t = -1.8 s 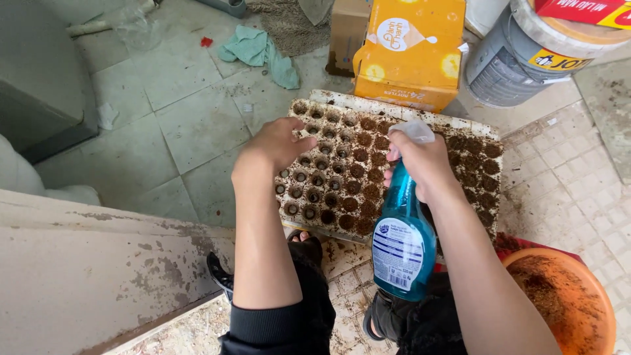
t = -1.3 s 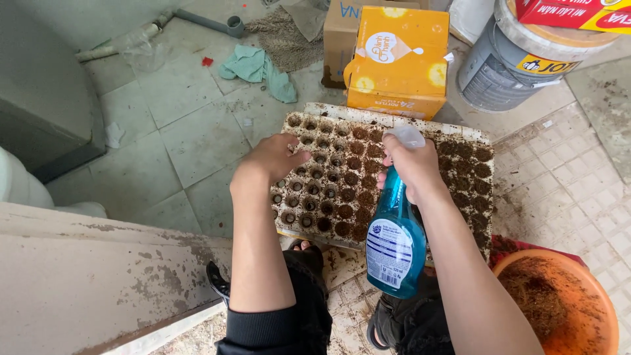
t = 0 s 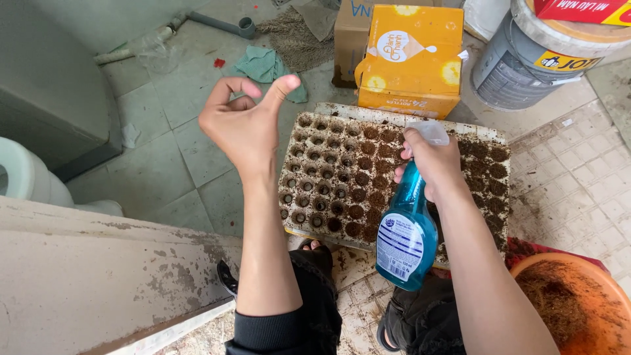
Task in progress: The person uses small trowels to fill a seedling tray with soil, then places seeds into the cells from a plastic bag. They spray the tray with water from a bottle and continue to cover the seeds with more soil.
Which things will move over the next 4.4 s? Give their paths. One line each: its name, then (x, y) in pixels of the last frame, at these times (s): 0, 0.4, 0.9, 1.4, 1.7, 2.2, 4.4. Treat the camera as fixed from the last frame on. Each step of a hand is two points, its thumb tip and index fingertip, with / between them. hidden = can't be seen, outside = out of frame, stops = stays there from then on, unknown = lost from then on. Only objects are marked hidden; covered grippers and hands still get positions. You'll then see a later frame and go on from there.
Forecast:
blue spray bottle: (409, 221) (407, 223) (411, 223) (410, 233) (386, 283) (384, 314) outside
left hand: (289, 78)/(255, 93) (294, 85)/(255, 59) (281, 81)/(244, 69) (327, 123)/(305, 98) (320, 142)/(302, 132) (361, 224)/(362, 170) (360, 242)/(354, 196)
right hand: (404, 132)/(403, 146) (400, 131)/(400, 139) (399, 133)/(401, 141) (396, 146)/(399, 152) (374, 214)/(375, 219) (363, 274)/(371, 276) outside

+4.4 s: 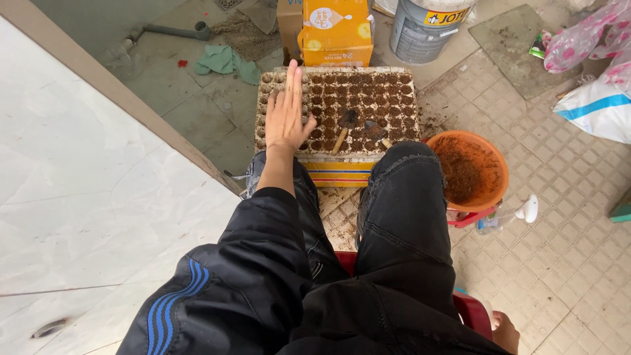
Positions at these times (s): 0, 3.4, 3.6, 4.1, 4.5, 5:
blue spray bottle: (469, 299) hidden (471, 279) stops
small narrow wooden-handled trowel: (344, 131) (344, 131) (344, 131) (347, 127) (346, 123) (334, 103)
small broad wooden-handled trowel: (380, 136) (380, 136) (380, 136) (380, 136) (382, 132) (382, 80)
left hand: (311, 113)/(298, 69) (324, 139)/(325, 129) (336, 153)/(330, 148) (335, 151)/(337, 150) (340, 140)/(338, 141) (334, 98)/(333, 96)
right hand: (482, 314)/(492, 315) (390, 21)/outside (391, 109)/(396, 111) (412, 162)/(414, 167) (405, 162)/(406, 161) (413, 107)/(416, 107)

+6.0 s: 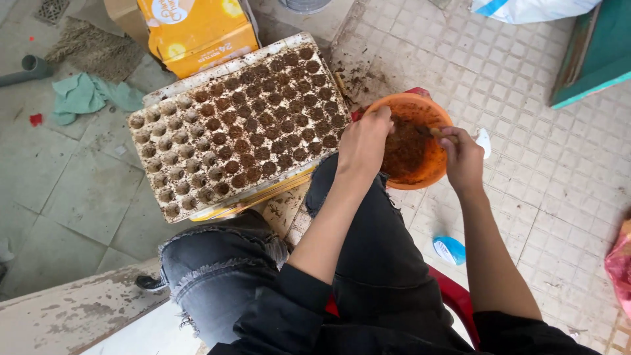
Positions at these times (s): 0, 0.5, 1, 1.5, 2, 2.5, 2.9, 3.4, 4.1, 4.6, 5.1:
small narrow wooden-handled trowel: (391, 122) hidden hidden hidden hidden hidden (404, 142) (351, 133) (232, 112) (159, 160) (162, 173)
small broad wooden-handled trowel: (430, 131) (454, 140) (454, 142) (450, 153) (447, 153) (448, 157) (444, 156) (462, 147) (403, 129) (174, 127) (159, 147)
left hand: (388, 124)/(384, 117) (376, 138)/(380, 134) (383, 139)/(379, 134) (384, 145)/(379, 140) (383, 149)/(379, 154) (392, 147)/(386, 153) (392, 144)/(388, 148) (398, 116)/(402, 101) (205, 111)/(203, 97) (136, 146)/(140, 133) (156, 161)/(162, 157)
right hand: (438, 138)/(440, 134) (444, 141)/(445, 139) (437, 145)/(436, 144) (431, 146)/(434, 148) (429, 144)/(430, 148) (439, 143)/(435, 148) (439, 145)/(435, 146) (479, 144)/(474, 143) (457, 92)/(453, 101) (259, 83)/(258, 86) (216, 106)/(219, 110)

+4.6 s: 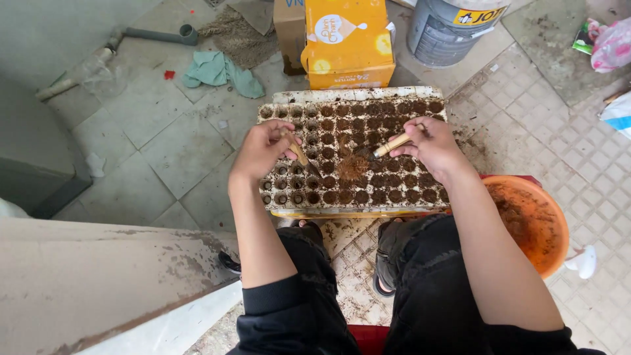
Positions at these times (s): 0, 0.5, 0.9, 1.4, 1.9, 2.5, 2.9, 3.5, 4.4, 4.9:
small narrow wooden-handled trowel: (303, 159) (298, 170) (314, 171) (313, 159) (313, 160) (314, 159) (316, 167) (303, 168) (314, 170) (313, 171)
small broad wooden-handled trowel: (382, 151) (347, 155) (351, 158) (347, 151) (345, 151) (347, 148) (349, 148) (338, 158) stops
left hand: (291, 140)/(295, 129) (295, 157)/(300, 156) (310, 158)/(314, 157) (312, 146)/(315, 145) (314, 153)/(318, 151) (314, 148)/(318, 146) (316, 156)/(319, 153) (298, 158)/(301, 155) (309, 158)/(313, 154) (306, 159)/(309, 153)
right hand: (412, 125)/(406, 126) (353, 127)/(352, 131) (360, 129)/(358, 132) (354, 125)/(351, 129) (357, 125)/(352, 129) (360, 123)/(354, 126) (363, 122)/(357, 126) (343, 134)/(339, 140) (328, 146)/(329, 147) (333, 143)/(331, 144)

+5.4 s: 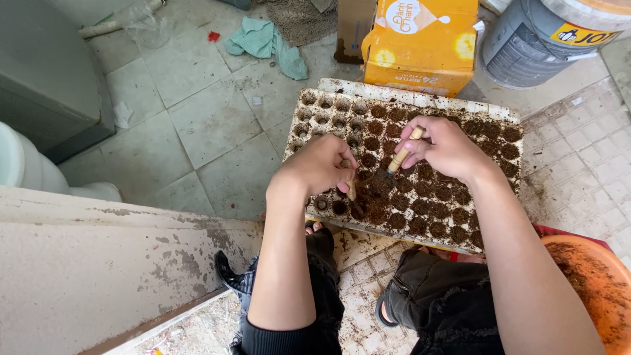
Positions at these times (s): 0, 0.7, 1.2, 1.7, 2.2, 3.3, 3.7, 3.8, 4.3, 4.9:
small narrow wooden-handled trowel: (351, 191) (349, 193) (348, 178) (356, 167) (346, 168) (354, 166) (359, 166) (356, 163) (358, 163) (354, 177)
small broad wooden-handled trowel: (394, 166) (388, 162) (390, 157) (391, 152) (394, 147) (393, 156) (398, 150) (400, 143) (394, 159) (392, 157)
left hand: (349, 176)/(354, 169) (345, 178)/(349, 171) (351, 167)/(354, 159) (353, 157)/(359, 153) (343, 161)/(348, 152) (350, 156)/(355, 149) (355, 154)/(360, 152) (350, 151)/(357, 151) (352, 152)/(360, 151) (349, 163)/(357, 160)
right hand: (406, 147)/(401, 146) (397, 148)/(388, 149) (402, 144)/(392, 144) (401, 139)/(392, 141) (406, 136)/(397, 137) (404, 139)/(398, 139) (410, 132)/(401, 131) (414, 129)/(406, 127) (413, 139)/(402, 141) (404, 141)/(393, 144)

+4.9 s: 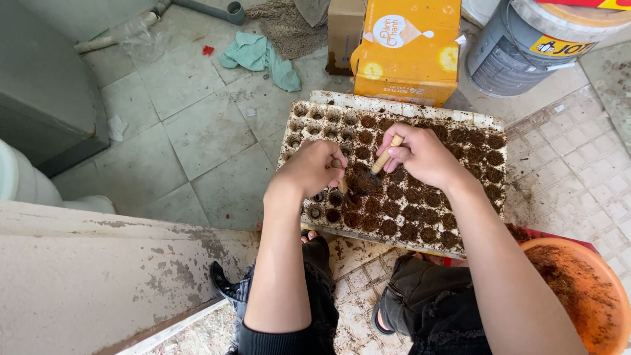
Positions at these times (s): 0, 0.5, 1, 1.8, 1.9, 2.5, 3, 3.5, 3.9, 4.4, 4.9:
small narrow wooden-handled trowel: (343, 185) (341, 187) (337, 188) (343, 185) (340, 183) (328, 192) (330, 193) (336, 195) (329, 186) (338, 170) (326, 167)
small broad wooden-handled trowel: (379, 166) (375, 165) (380, 167) (374, 173) (372, 177) (371, 184) (369, 183) (368, 185) (373, 182) (385, 161) (388, 161)
left hand: (337, 172)/(345, 169) (333, 176)/(341, 170) (328, 175)/(336, 171) (336, 170)/(342, 168) (331, 168)/(339, 165) (319, 180)/(328, 175) (325, 180)/(331, 174) (330, 180)/(336, 174) (321, 170)/(328, 166) (336, 159)/(344, 158) (325, 157)/(331, 155)
right hand: (390, 150)/(380, 153) (386, 150)/(376, 152) (389, 153)/(380, 155) (383, 158)/(375, 161) (380, 162)/(372, 165) (378, 167)/(370, 170) (377, 166)/(370, 169) (376, 166)/(370, 169) (382, 163)/(378, 164) (391, 146)/(391, 145) (392, 143)/(394, 142)

